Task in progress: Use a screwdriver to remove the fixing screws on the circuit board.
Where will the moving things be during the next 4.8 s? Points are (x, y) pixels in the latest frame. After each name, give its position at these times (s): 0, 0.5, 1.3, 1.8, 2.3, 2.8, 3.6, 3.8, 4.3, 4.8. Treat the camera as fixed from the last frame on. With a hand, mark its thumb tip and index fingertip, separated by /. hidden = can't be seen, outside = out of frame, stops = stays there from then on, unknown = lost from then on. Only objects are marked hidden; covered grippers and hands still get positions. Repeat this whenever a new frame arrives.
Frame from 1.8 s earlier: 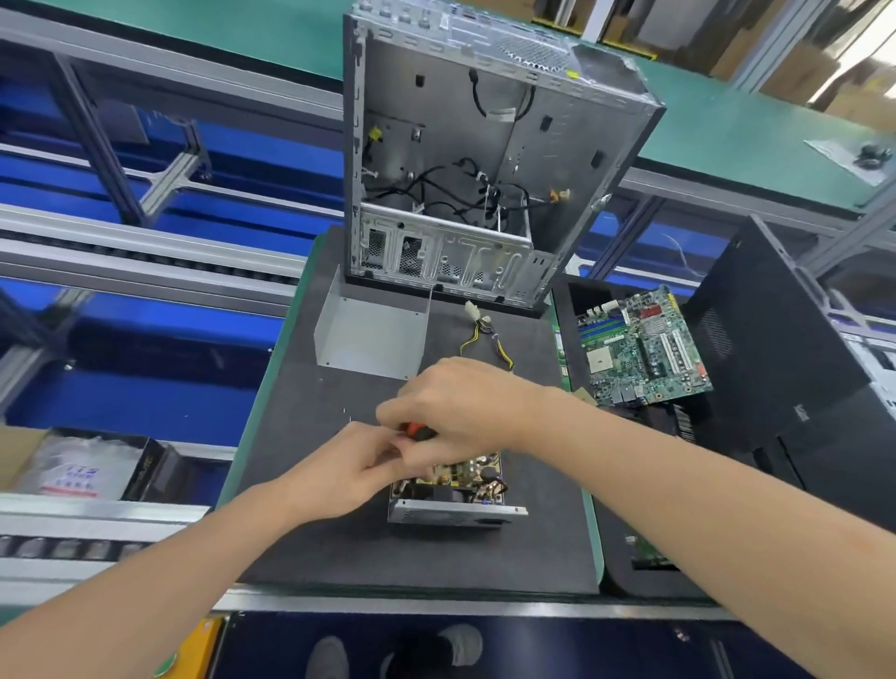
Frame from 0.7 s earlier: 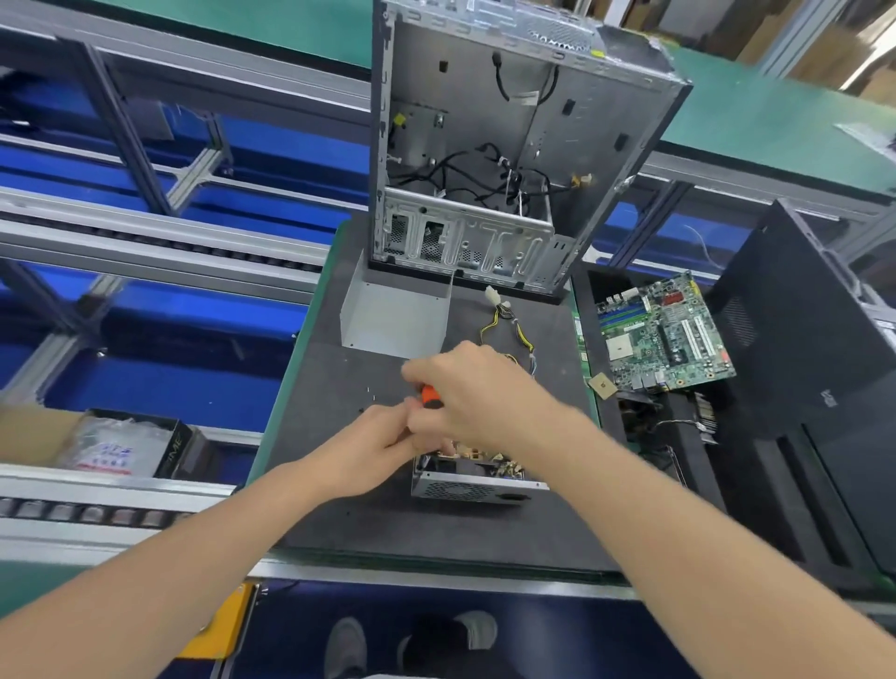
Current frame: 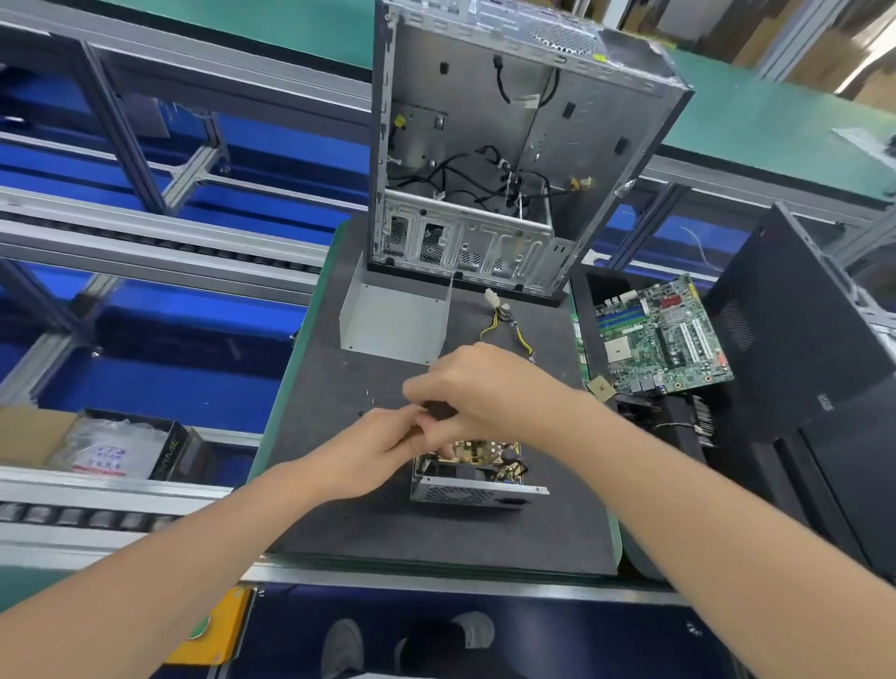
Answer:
right hand: (417, 426)/(445, 407) (418, 381)/(445, 389) (428, 426)/(444, 408) (402, 380)/(447, 382) (422, 424)/(435, 411) (437, 432)/(437, 414) (436, 427)/(435, 412) (405, 390)/(439, 381) (445, 437)/(432, 417) (416, 401)/(432, 398)

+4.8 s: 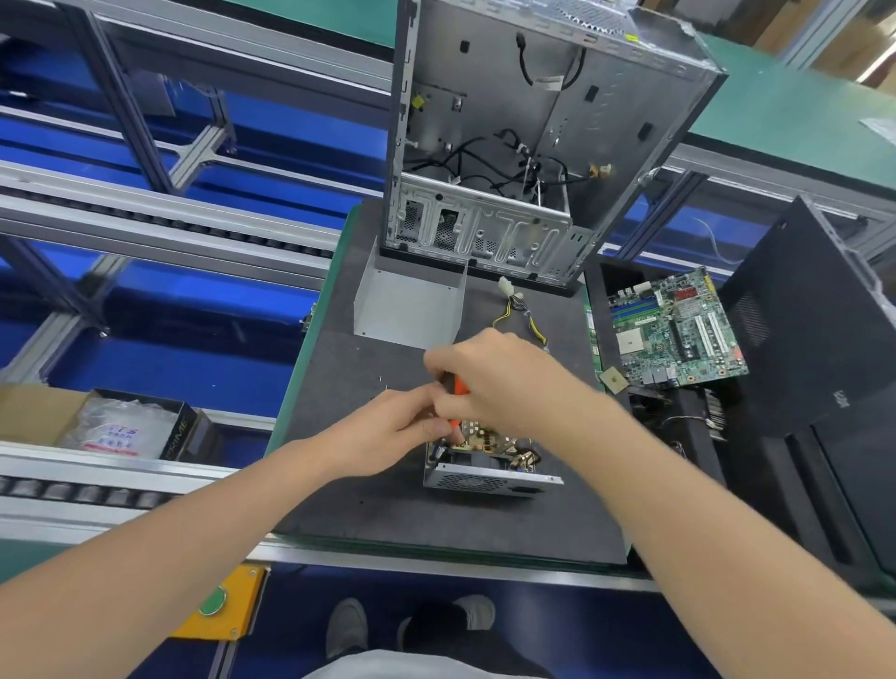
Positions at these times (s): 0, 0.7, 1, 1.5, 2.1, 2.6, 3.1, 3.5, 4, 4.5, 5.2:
orange and black screwdriver: (456, 393) (454, 400) (454, 399) (464, 403) (462, 407) (457, 391) (460, 386) (462, 380) (466, 365) (517, 335) (565, 334)
open power supply with circuit board: (487, 451) (487, 451) (487, 451) (487, 451) (487, 451) (487, 451) (487, 451) (487, 451) (487, 451) (517, 439) (518, 441)
left hand: (446, 416)/(453, 420) (449, 423)/(455, 433) (456, 421)/(461, 436) (453, 423)/(458, 426) (452, 427)/(462, 431) (450, 431)/(461, 425) (411, 450)/(422, 444) (428, 451)/(423, 448) (375, 415)/(373, 410) (490, 480)/(479, 460) (438, 451)/(475, 439)
right hand: (434, 388)/(451, 385) (432, 407)/(457, 399) (428, 405)/(458, 396) (465, 429)/(461, 408) (447, 431)/(445, 413) (442, 395)/(469, 388) (459, 404)/(453, 387) (458, 398)/(456, 381) (458, 379)/(461, 363) (508, 340)/(521, 327) (555, 339)/(573, 327)

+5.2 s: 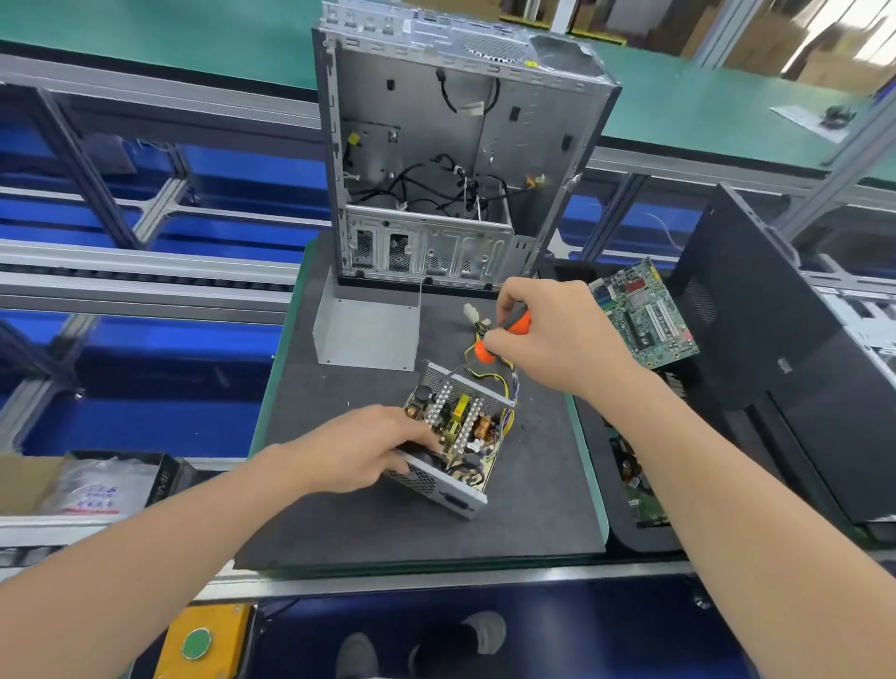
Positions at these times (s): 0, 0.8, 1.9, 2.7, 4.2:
orange and black screwdriver: (501, 335) (516, 340) (434, 404) (414, 411) (401, 419)
open power supply with circuit board: (455, 437) (456, 425) (419, 438) (418, 450) (419, 456)
left hand: (406, 463)/(439, 447) (431, 473)/(431, 459) (410, 462)/(409, 404) (383, 463)/(395, 459) (389, 461)/(403, 445)
right hand: (493, 340)/(508, 327) (503, 344)/(521, 334) (415, 408)/(425, 395) (400, 421)/(409, 408) (394, 429)/(392, 414)

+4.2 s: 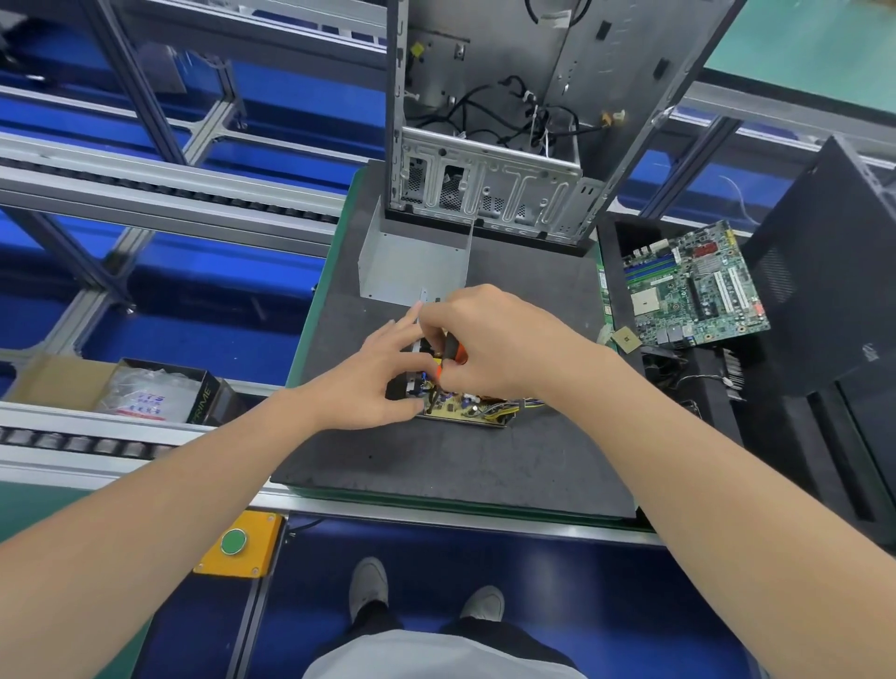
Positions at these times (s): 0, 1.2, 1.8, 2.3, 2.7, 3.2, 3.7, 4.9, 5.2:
orange and black screwdriver: (448, 356) (449, 334) (455, 343) (454, 341) (458, 344) (463, 348) (461, 339) (457, 340) (451, 340)
left hand: (428, 399)/(443, 385) (455, 373)/(456, 398) (456, 370)/(460, 396) (454, 369)/(466, 392) (453, 369)/(471, 387) (458, 370)/(465, 393) (453, 367)/(464, 380) (454, 364)/(465, 367) (449, 375)/(458, 369)
right hand: (439, 365)/(439, 349) (430, 332)/(453, 329) (453, 365)/(450, 350) (444, 355)/(452, 351) (419, 306)/(460, 320) (456, 366)/(458, 352) (442, 358)/(461, 347) (444, 339)/(464, 337) (435, 312)/(454, 326)

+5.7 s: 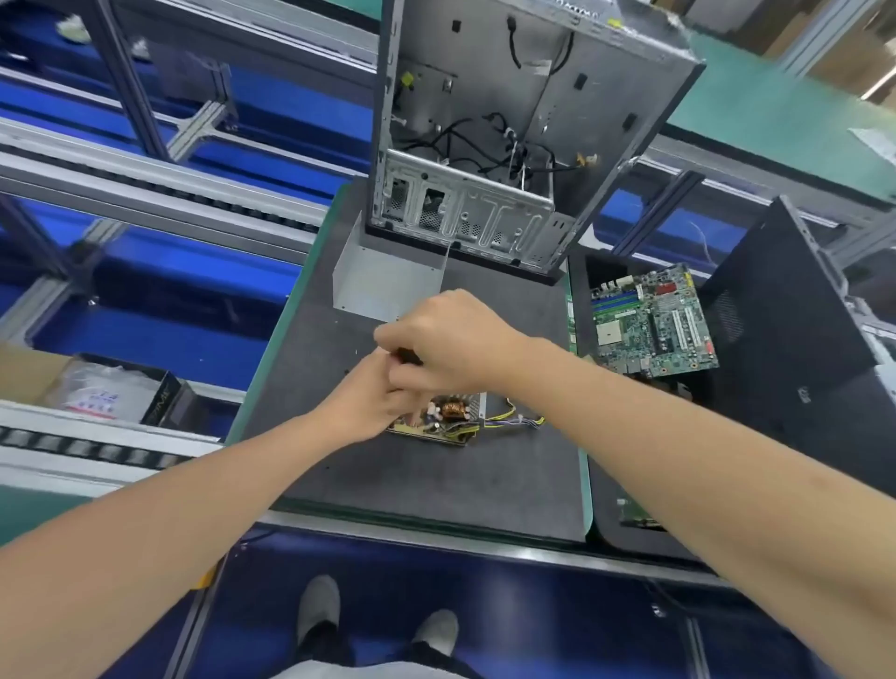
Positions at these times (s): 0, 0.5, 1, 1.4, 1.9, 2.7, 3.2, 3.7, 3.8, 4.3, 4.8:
orange and black screwdriver: (406, 357) (400, 355) (405, 356) (409, 357) (406, 343) (413, 353) (427, 370) (412, 360) (416, 361) (407, 360) (422, 357)
open power supply with circuit board: (442, 412) (440, 417) (418, 425) (441, 407) (437, 413) (427, 414) stops
left hand: (404, 391)/(427, 397) (415, 398)/(421, 395) (417, 390)/(430, 390) (404, 400)/(414, 405) (423, 392)/(421, 402) (435, 397)/(437, 399) (429, 397)/(430, 393) (427, 399)/(424, 385) (425, 397)/(429, 385) (424, 401)/(419, 399) (424, 390)/(430, 385)
right hand: (401, 360)/(414, 353) (396, 359)/(404, 357) (400, 325)/(416, 336) (406, 364)/(411, 355) (393, 352)/(406, 348) (393, 343)/(441, 352) (438, 389)/(416, 380) (411, 366)/(415, 353) (419, 381)/(405, 368) (394, 341)/(434, 346) (406, 377)/(409, 355)

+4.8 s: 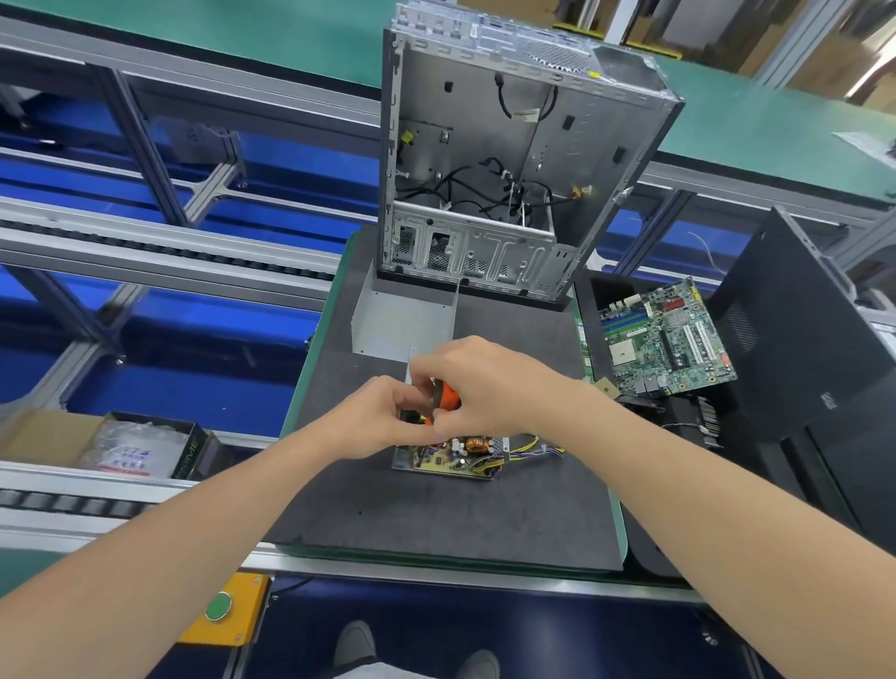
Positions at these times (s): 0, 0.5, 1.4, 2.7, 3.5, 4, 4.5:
orange and black screwdriver: (444, 399) (441, 396) (435, 400) (436, 389) (436, 393) (460, 396) (495, 370)
open power supply with circuit board: (451, 448) (452, 445) (453, 444) (452, 445) (452, 446) (458, 440) (465, 430)
left hand: (447, 430)/(453, 424) (445, 432)/(453, 420) (443, 430)/(445, 426) (449, 432)/(449, 423) (433, 439)/(441, 419) (416, 453)/(435, 430) (445, 462)/(443, 444)
right hand: (431, 420)/(432, 398) (441, 417)/(435, 400) (426, 425)/(425, 411) (420, 393)/(438, 379) (431, 398)/(428, 389) (437, 401)/(455, 391) (485, 371)/(494, 363)

